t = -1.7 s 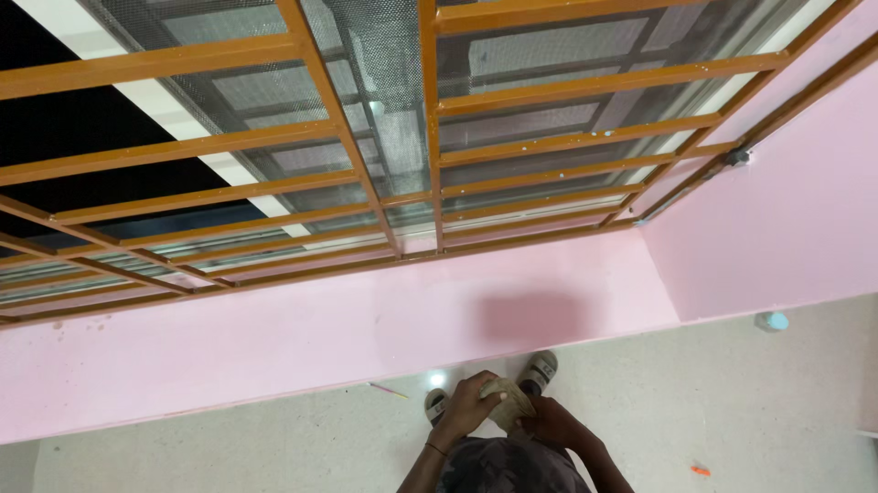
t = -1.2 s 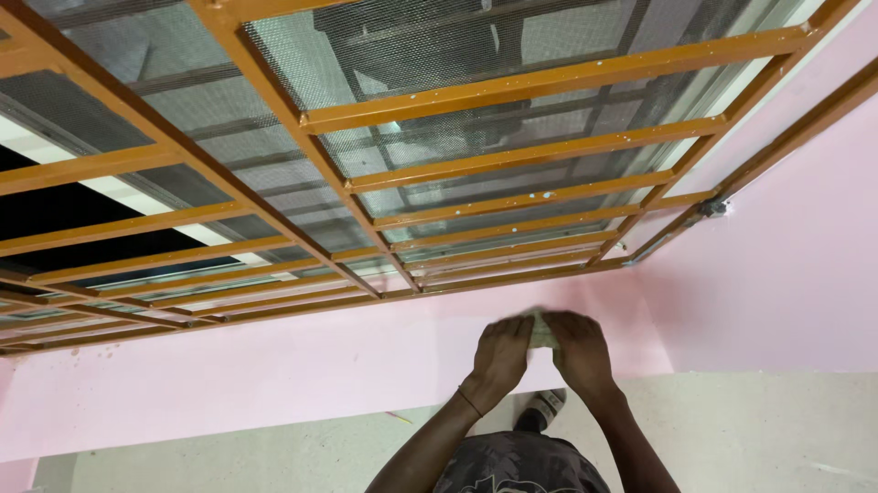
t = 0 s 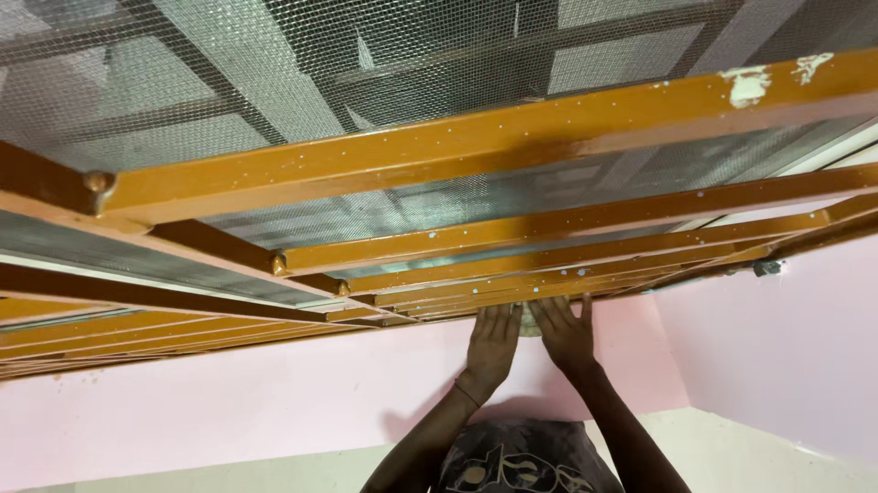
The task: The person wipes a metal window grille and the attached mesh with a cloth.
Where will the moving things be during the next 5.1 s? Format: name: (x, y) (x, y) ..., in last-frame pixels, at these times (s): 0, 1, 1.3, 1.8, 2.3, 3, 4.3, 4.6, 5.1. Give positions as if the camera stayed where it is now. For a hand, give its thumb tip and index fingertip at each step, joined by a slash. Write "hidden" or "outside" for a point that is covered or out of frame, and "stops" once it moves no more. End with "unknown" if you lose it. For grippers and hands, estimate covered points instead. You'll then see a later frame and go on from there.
beige checked cloth: (530, 320) (452, 326) (552, 310) (477, 316) (481, 318) (457, 309) (418, 317) (425, 309) (545, 292)
left hand: (511, 333)/(516, 305) (436, 342)/(431, 313) (532, 334)/(540, 306) (469, 337)/(464, 311) (473, 339)/(467, 316) (445, 336)/(444, 310) (401, 323)/(402, 303) (411, 321)/(410, 296) (535, 317)/(536, 291)
right hand: (550, 319)/(533, 298) (471, 334)/(454, 315) (571, 318)/(560, 300) (497, 321)/(480, 306) (505, 330)/(486, 311) (478, 321)/(463, 304) (434, 326)/(423, 316) (442, 314)/(431, 294) (564, 305)/(560, 288)

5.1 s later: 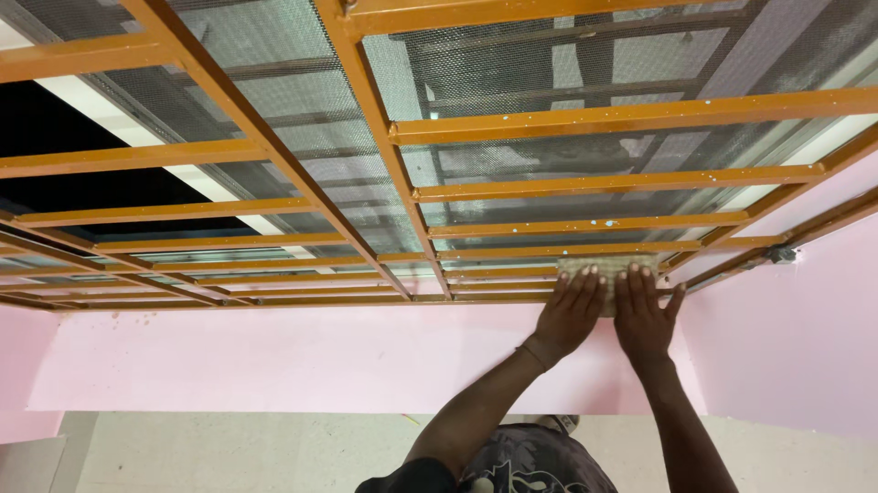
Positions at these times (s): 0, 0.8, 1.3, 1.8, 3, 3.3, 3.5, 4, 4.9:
beige checked cloth: (608, 281) (513, 285) (635, 276) (494, 289) (505, 285) (482, 283) (535, 275) (559, 276) (626, 274)
left hand: (596, 304)/(601, 277) (504, 305)/(504, 284) (622, 305)/(629, 278) (481, 313)/(479, 288) (487, 309)/(490, 272) (469, 303)/(469, 268) (518, 290)/(521, 258) (548, 290)/(552, 257) (611, 302)/(620, 272)
right hand: (625, 296)/(622, 278) (534, 300)/(523, 282) (651, 294)/(648, 274) (511, 306)/(500, 286) (525, 294)/(514, 266) (498, 293)/(489, 263) (554, 283)/(539, 254) (569, 281)/(565, 254) (650, 299)/(640, 270)

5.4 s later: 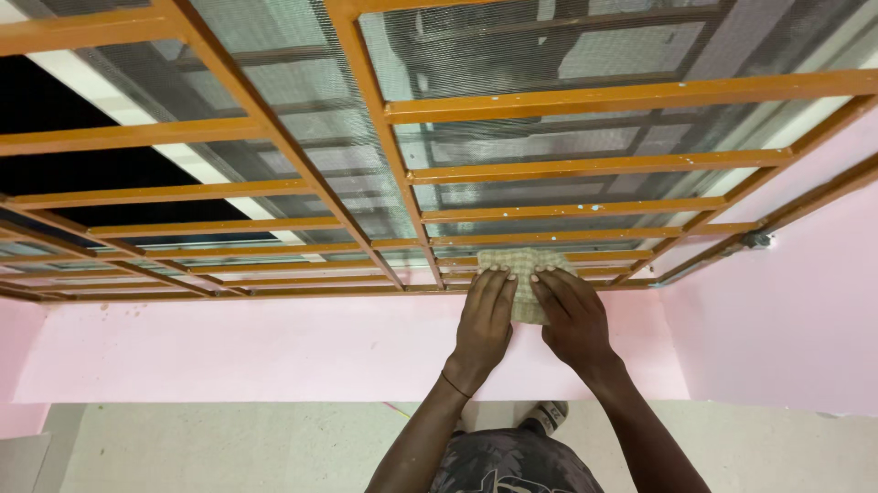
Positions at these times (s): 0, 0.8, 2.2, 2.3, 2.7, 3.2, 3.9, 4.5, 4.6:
beige checked cloth: (525, 282) (510, 265) (574, 258) (619, 255) (590, 260) (499, 252) (513, 251) (572, 246) (612, 239)
left hand: (498, 308)/(510, 276) (500, 268)/(498, 237) (565, 283)/(564, 252) (604, 280)/(609, 252) (566, 282)/(574, 254) (492, 266)/(483, 244) (492, 271)/(497, 237) (557, 259)/(559, 221) (593, 253)/(596, 216)
right hand: (558, 310)/(534, 278) (521, 271)/(515, 243) (575, 275)/(580, 252) (615, 266)/(621, 251) (582, 268)/(599, 251) (505, 271)/(504, 245) (518, 263)/(522, 235) (577, 250)/(580, 222) (604, 250)/(615, 221)

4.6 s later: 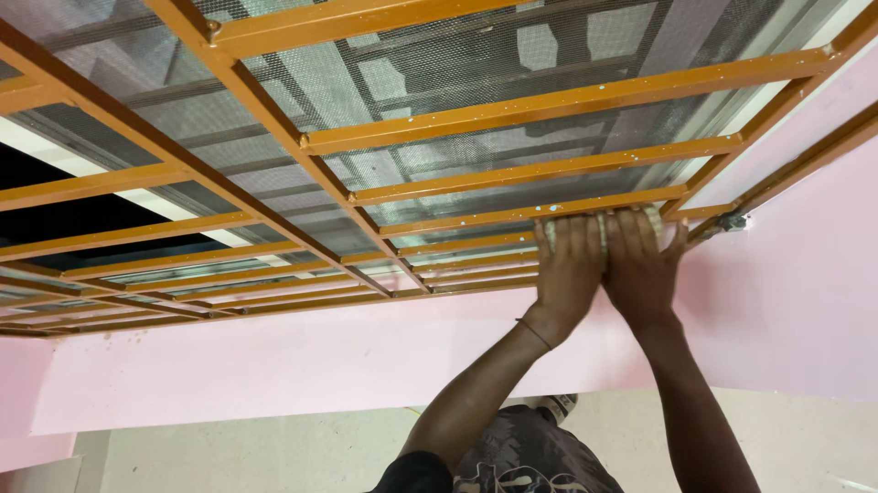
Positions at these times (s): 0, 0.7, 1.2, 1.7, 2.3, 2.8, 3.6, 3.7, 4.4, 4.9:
beige checked cloth: (602, 237) (481, 256) (597, 234) (521, 241) (556, 229) (649, 218) (546, 240) (602, 231) (603, 225) (535, 225)
left hand: (584, 252)/(583, 215) (468, 264)/(465, 228) (577, 257)/(583, 225) (505, 273)/(505, 252) (535, 252)/(528, 227) (622, 249)/(628, 212) (527, 261)/(520, 237) (579, 256)/(576, 226) (590, 258)/(573, 220) (517, 230)/(511, 195)
right hand: (596, 249)/(604, 219) (483, 270)/(489, 227) (601, 247)/(606, 220) (532, 258)/(523, 244) (560, 245)/(556, 225) (639, 232)/(655, 214) (554, 255)/(549, 232) (605, 249)/(607, 225) (593, 241)/(610, 213) (554, 239)/(534, 195)

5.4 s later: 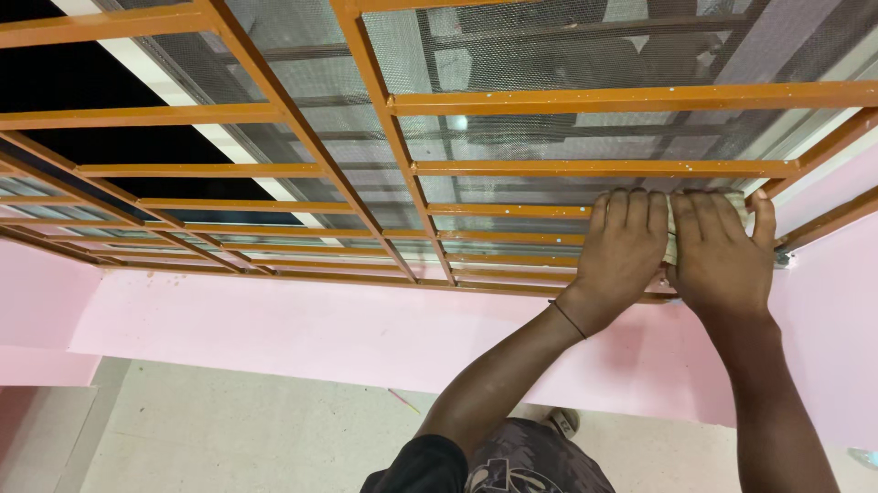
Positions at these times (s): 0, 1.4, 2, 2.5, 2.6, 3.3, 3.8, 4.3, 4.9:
beige checked cloth: (671, 226) (654, 244) (547, 286) (525, 275) (521, 250) (533, 193) (843, 181) (571, 194) (614, 196)
left hand: (651, 238)/(651, 189) (634, 278)/(632, 234) (547, 311)/(559, 281) (504, 299)/(503, 251) (495, 275)/(492, 233) (509, 211)/(504, 182) (836, 243)/(841, 170) (533, 211)/(536, 180) (578, 219)/(580, 183)
right hand: (671, 240)/(677, 200) (656, 254)/(664, 230) (554, 320)/(557, 278) (546, 281)/(528, 250) (542, 259)/(528, 232) (541, 211)/(535, 181) (810, 207)/(876, 169) (572, 216)/(569, 188) (622, 216)/(617, 186)

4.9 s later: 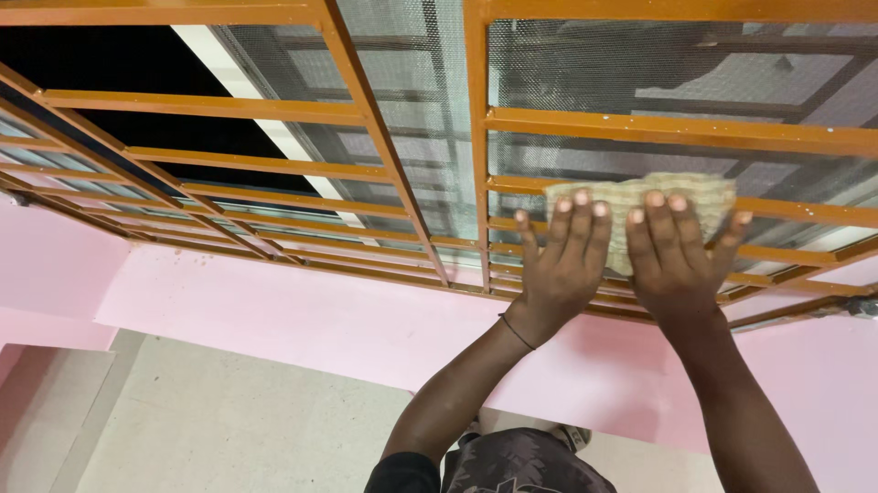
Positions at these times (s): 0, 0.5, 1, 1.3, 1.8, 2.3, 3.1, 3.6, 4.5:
beige checked cloth: (631, 219) (819, 241) (602, 201) (524, 195) (795, 227) (574, 204) (746, 231) (599, 140) outside
left hand: (593, 239)/(598, 204) (797, 275)/(825, 217) (558, 211)/(579, 161) (496, 203)/(504, 160) (740, 254)/(772, 196) (530, 224)/(550, 181) (699, 253)/(719, 211) (547, 163)/(557, 136) (815, 226)/(848, 159)
right hand: (637, 240)/(635, 210) (802, 248)/(867, 228) (632, 221)/(618, 161) (545, 225)/(530, 163) (776, 238)/(803, 209) (580, 210)/(587, 168) (741, 243)/(763, 215) (579, 166)/(601, 134) (829, 190)/outside

